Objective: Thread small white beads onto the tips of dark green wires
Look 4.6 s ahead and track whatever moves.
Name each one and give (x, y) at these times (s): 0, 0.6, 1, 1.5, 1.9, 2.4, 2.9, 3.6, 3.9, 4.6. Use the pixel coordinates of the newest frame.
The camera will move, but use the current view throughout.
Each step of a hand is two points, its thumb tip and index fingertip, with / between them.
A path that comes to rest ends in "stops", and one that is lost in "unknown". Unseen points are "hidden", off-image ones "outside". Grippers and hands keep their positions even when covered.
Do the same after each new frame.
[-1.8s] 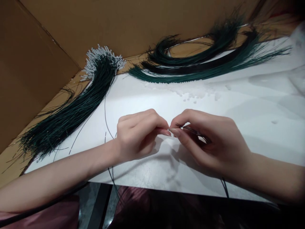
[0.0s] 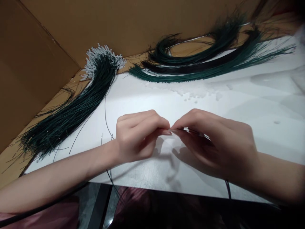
small bunch of dark green wires: (204, 135) (205, 134) (204, 136) (204, 137) (203, 136) (204, 134) (227, 180) stops
left hand: (168, 127)/(172, 135) (172, 131)/(175, 129) (173, 131)/(174, 133) (170, 133)/(171, 134) (168, 131)/(169, 133) (166, 129)/(172, 132) (170, 133)/(170, 134) (169, 136)/(170, 134) (174, 136)/(169, 134) (177, 135)/(170, 132)
right hand: (179, 131)/(175, 135) (179, 130)/(174, 133) (177, 132)/(173, 134) (178, 133)/(173, 138) (178, 131)/(172, 133) (178, 130)/(172, 132) (184, 134)/(174, 136) (185, 133)/(172, 136) (186, 134)/(182, 141) (186, 132)/(176, 137)

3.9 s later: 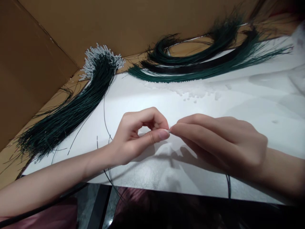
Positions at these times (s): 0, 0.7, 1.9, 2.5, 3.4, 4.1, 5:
small bunch of dark green wires: (228, 179) (228, 180) (197, 134) stops
left hand: (173, 136)/(168, 134) (176, 135)/(169, 132) (164, 130)/(169, 135) (163, 127)/(170, 133) (165, 124)/(165, 134) (172, 134)/(173, 132) (169, 128)/(170, 137)
right hand: (186, 134)/(181, 141) (185, 132)/(175, 137) (170, 139)/(175, 140) (171, 136)/(174, 138) (172, 132)/(175, 136) (171, 137)/(177, 137) (175, 136)/(174, 141)

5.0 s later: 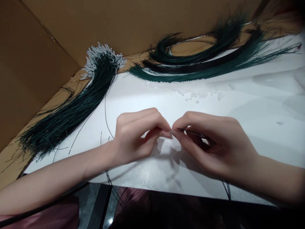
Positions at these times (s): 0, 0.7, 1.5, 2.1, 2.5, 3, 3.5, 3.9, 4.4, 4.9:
small bunch of dark green wires: (201, 135) (202, 136) (203, 137) (204, 137) (207, 137) (207, 135) (205, 135) (206, 137) stops
left hand: (171, 128)/(172, 137) (171, 128)/(171, 133) (173, 133)/(172, 135) (177, 134)/(172, 137) (173, 134)/(173, 134) (177, 130)/(172, 133) (176, 130)/(172, 134) (176, 130)/(170, 137) (178, 130)/(170, 136) (175, 133)/(172, 136)
right hand: (178, 136)/(177, 141) (176, 133)/(177, 136) (177, 133)/(177, 141) (179, 131)/(177, 140) (182, 131)/(177, 137) (180, 132)/(175, 138) (183, 131)/(174, 135) (187, 132)/(174, 135) (186, 134)/(173, 136) (185, 132)/(177, 138)

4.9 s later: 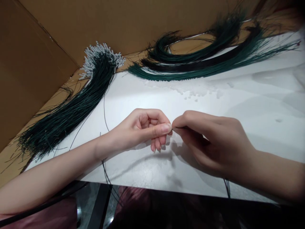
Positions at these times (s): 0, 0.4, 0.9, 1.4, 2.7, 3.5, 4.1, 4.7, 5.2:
small bunch of dark green wires: (205, 137) (198, 129) (197, 131) (199, 131) (198, 130) (203, 135) (204, 134) stops
left hand: (173, 132)/(170, 135) (168, 135)/(171, 125) (168, 132)/(171, 127) (170, 136)/(175, 134) (172, 134)/(177, 135) (171, 132)/(175, 135) (171, 134)/(173, 133) (168, 133)/(173, 129) (173, 124)/(166, 137)
right hand: (184, 131)/(175, 137) (176, 127)/(178, 134) (175, 129)/(180, 134) (175, 131)/(180, 136) (177, 129)/(180, 135) (181, 131)/(176, 136) (180, 131)/(177, 137) (181, 130)/(174, 134) (182, 132)/(176, 136)

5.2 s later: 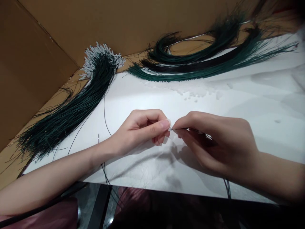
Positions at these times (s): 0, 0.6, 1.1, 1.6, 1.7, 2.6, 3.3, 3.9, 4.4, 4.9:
small bunch of dark green wires: (206, 135) (201, 133) (197, 129) (202, 133) (202, 133) (200, 134) (201, 134) (199, 133) (197, 131) (205, 135)
left hand: (173, 124)/(167, 137) (175, 130)/(173, 130) (166, 130)/(173, 129) (177, 127)/(169, 138) (178, 129)/(169, 138) (170, 122)/(170, 135) (170, 137)/(168, 136) (169, 131)/(168, 133) (170, 129)/(172, 133) (168, 130)/(176, 136)
right hand: (183, 132)/(176, 137) (178, 133)/(174, 137) (174, 129)/(180, 134) (178, 131)/(177, 136) (179, 132)/(177, 138) (176, 131)/(174, 137) (178, 133)/(176, 141) (175, 133)/(177, 138) (175, 129)/(178, 134) (181, 130)/(176, 134)

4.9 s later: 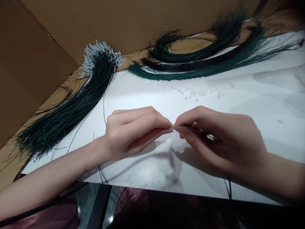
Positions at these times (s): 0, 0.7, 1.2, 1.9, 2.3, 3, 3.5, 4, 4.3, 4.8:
small bunch of dark green wires: (207, 135) (204, 134) (207, 134) (209, 134) (209, 135) (208, 136) (208, 137) (208, 137) (208, 136) (224, 148)
small white bead: (173, 128) (174, 131) (171, 128) (173, 128) (174, 130) (173, 130) (173, 131) (174, 132) (172, 128) (178, 94)
left hand: (169, 130)/(178, 136) (170, 135)/(175, 140) (169, 134)/(175, 132) (174, 134)/(174, 130) (172, 131)/(175, 132) (173, 131)/(175, 132) (172, 132)/(176, 137) (172, 136)/(174, 136) (172, 133)/(175, 131) (202, 189)/(222, 168)
right hand: (182, 129)/(177, 133) (182, 132)/(179, 139) (181, 128)/(177, 133) (184, 127)/(178, 132) (185, 130)/(178, 136) (184, 131)/(178, 138) (184, 132)/(178, 139) (187, 133)/(179, 141) (182, 131)/(176, 137) (177, 92)/(182, 99)

